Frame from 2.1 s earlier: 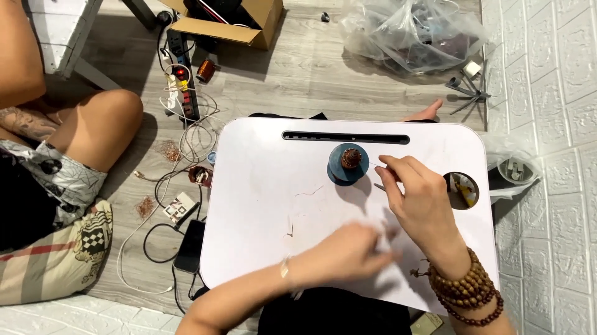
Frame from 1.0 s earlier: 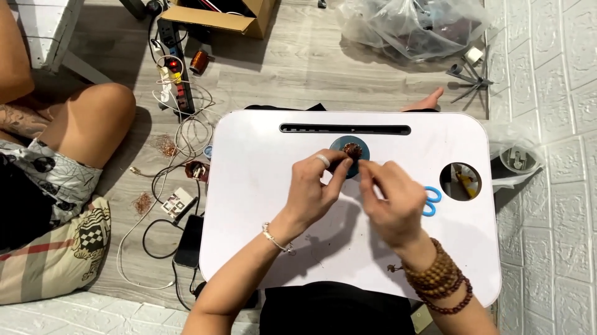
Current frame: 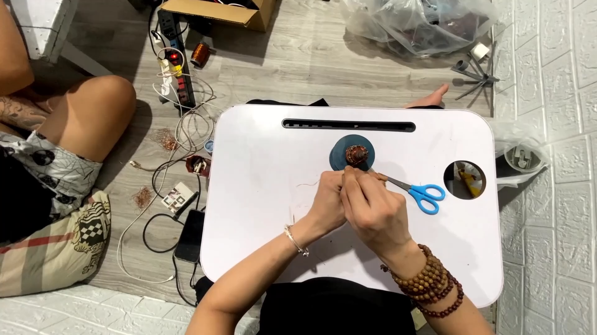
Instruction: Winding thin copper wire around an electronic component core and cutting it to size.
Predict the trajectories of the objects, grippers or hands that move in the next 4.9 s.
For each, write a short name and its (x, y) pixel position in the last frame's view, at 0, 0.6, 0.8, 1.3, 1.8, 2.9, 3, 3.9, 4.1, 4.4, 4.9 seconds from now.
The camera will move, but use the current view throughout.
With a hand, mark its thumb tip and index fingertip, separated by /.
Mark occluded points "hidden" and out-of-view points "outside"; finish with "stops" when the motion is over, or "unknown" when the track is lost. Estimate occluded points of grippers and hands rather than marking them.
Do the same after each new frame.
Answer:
thin wire strand: hidden (364, 172) (371, 171) (375, 165) (365, 165) (363, 157) (365, 161) (360, 163) (359, 164) (357, 172) (343, 175)
left hand: (377, 188)/(380, 182) (408, 202)/(417, 190) (421, 199)/(428, 196) (422, 199)/(429, 193) (334, 219)/(341, 219) (346, 166)/(349, 161) (349, 171)/(356, 164) (339, 180)/(354, 159) (341, 183)/(356, 160) (353, 175)/(352, 164) (346, 170)/(353, 172)
right hand: (344, 177)/(344, 167) (343, 174)/(343, 169) (340, 171)/(338, 164) (324, 175)/(331, 170) (378, 204)/(383, 186) (376, 159)/(373, 157) (371, 164)/(370, 159) (362, 173)/(360, 169) (357, 178)/(353, 169) (349, 188)/(349, 183) (346, 179)/(334, 177)

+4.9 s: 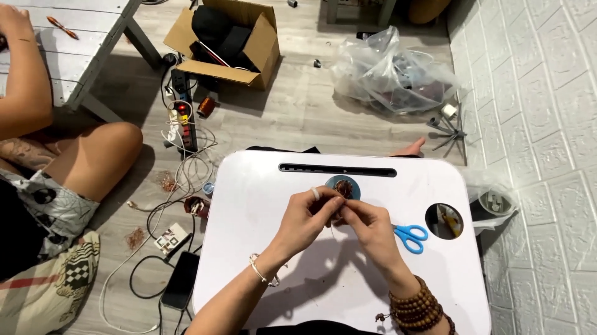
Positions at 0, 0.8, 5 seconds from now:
thin wire strand: (340, 205) (362, 193) (367, 187)
right hand: (342, 209)/(331, 207) (383, 195)/(384, 215) (434, 295)/(442, 271)

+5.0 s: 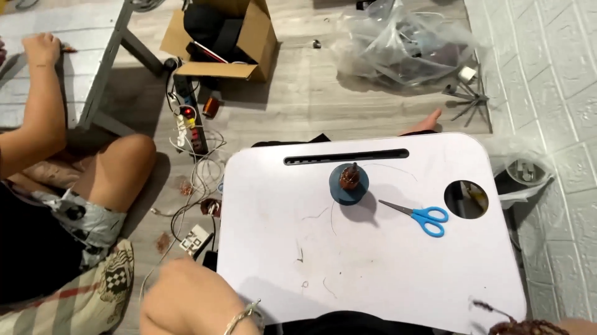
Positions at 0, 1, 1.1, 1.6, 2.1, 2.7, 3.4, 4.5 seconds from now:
thin wire strand: (366, 167) (357, 167) (356, 165) (363, 174) (355, 186) (345, 202) (371, 191) (373, 184)
right hand: (443, 275)/(451, 251) (369, 164)/(363, 167) (371, 164)/(365, 168) (389, 171)/(384, 172) (413, 201)/(403, 196) (383, 214)/(375, 214) (418, 190)/(413, 191) (429, 204)/(424, 205)

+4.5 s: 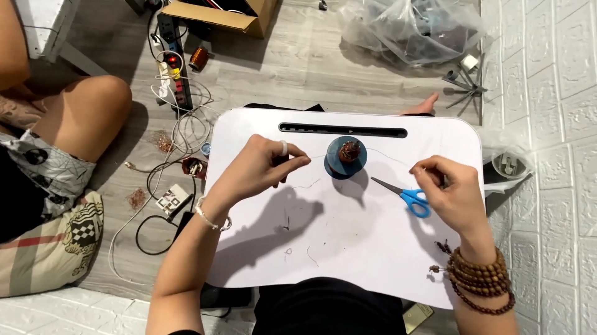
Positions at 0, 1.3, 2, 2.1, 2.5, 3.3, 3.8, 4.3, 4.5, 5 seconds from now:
left hand: (305, 161)/(307, 163) (346, 145)/(349, 142) (345, 150)/(355, 142) (344, 150)/(354, 142) (344, 151)/(355, 141) (343, 148)/(356, 140) (342, 150)/(353, 144) (320, 155)/(326, 152) (306, 153)/(313, 151) (293, 162)/(298, 156)
right hand: (416, 170)/(411, 171) (370, 145)/(368, 140) (379, 146)/(363, 139) (380, 145)/(364, 138) (383, 147)/(364, 139) (380, 145)/(363, 137) (376, 147)/(366, 145) (389, 152)/(382, 154) (389, 155)/(383, 158) (415, 172)/(410, 172)

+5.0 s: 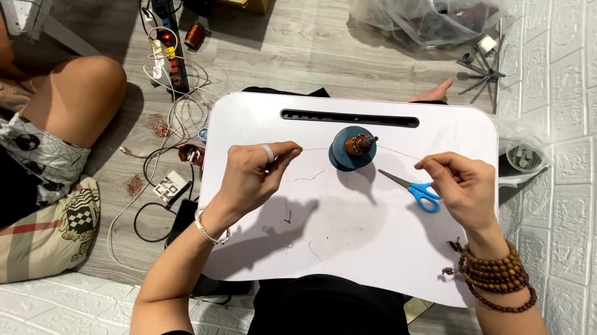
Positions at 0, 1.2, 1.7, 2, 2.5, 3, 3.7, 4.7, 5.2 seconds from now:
thin wire strand: (366, 145) (377, 145) (384, 141) (381, 142) (377, 139) (374, 151) (369, 146) stops
left hand: (295, 156)/(299, 150) (359, 147)/(360, 141) (358, 142)/(358, 138) (366, 149)/(364, 141) (364, 158)/(374, 147) (365, 150)/(372, 151) (351, 144)/(358, 145) (295, 157)/(298, 158) (287, 163)/(289, 164)
right hand: (425, 166)/(419, 166) (390, 150)/(385, 145) (399, 150)/(395, 147) (391, 160)/(391, 151) (379, 167)/(378, 151) (369, 165)/(369, 162) (380, 143)/(375, 151) (434, 155)/(428, 152) (444, 169)/(440, 166)

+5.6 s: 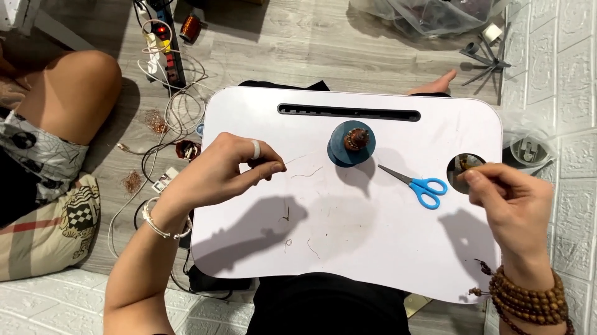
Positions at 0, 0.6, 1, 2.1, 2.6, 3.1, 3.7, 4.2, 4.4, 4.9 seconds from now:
thin wire strand: (364, 146) (365, 146) (370, 145) (366, 152) (362, 159) (360, 153) (377, 149) (365, 152) (363, 144) (366, 149)
left hand: (279, 171)/(280, 171) (347, 148)/(353, 138) (354, 148)/(360, 144) (347, 151)/(356, 145) (357, 150)/(361, 149) (353, 148)/(361, 160) (349, 140)/(348, 146) (353, 147)/(353, 149) (353, 148)/(353, 148) (347, 145)/(347, 143)
right hand: (468, 176)/(463, 170) (375, 156)/(372, 149) (381, 154)/(377, 148) (380, 162)/(372, 157) (361, 173)/(351, 170) (355, 164)/(347, 163) (396, 156)/(388, 158) (382, 164)/(372, 150) (376, 153)/(368, 147) (380, 146)/(374, 155)

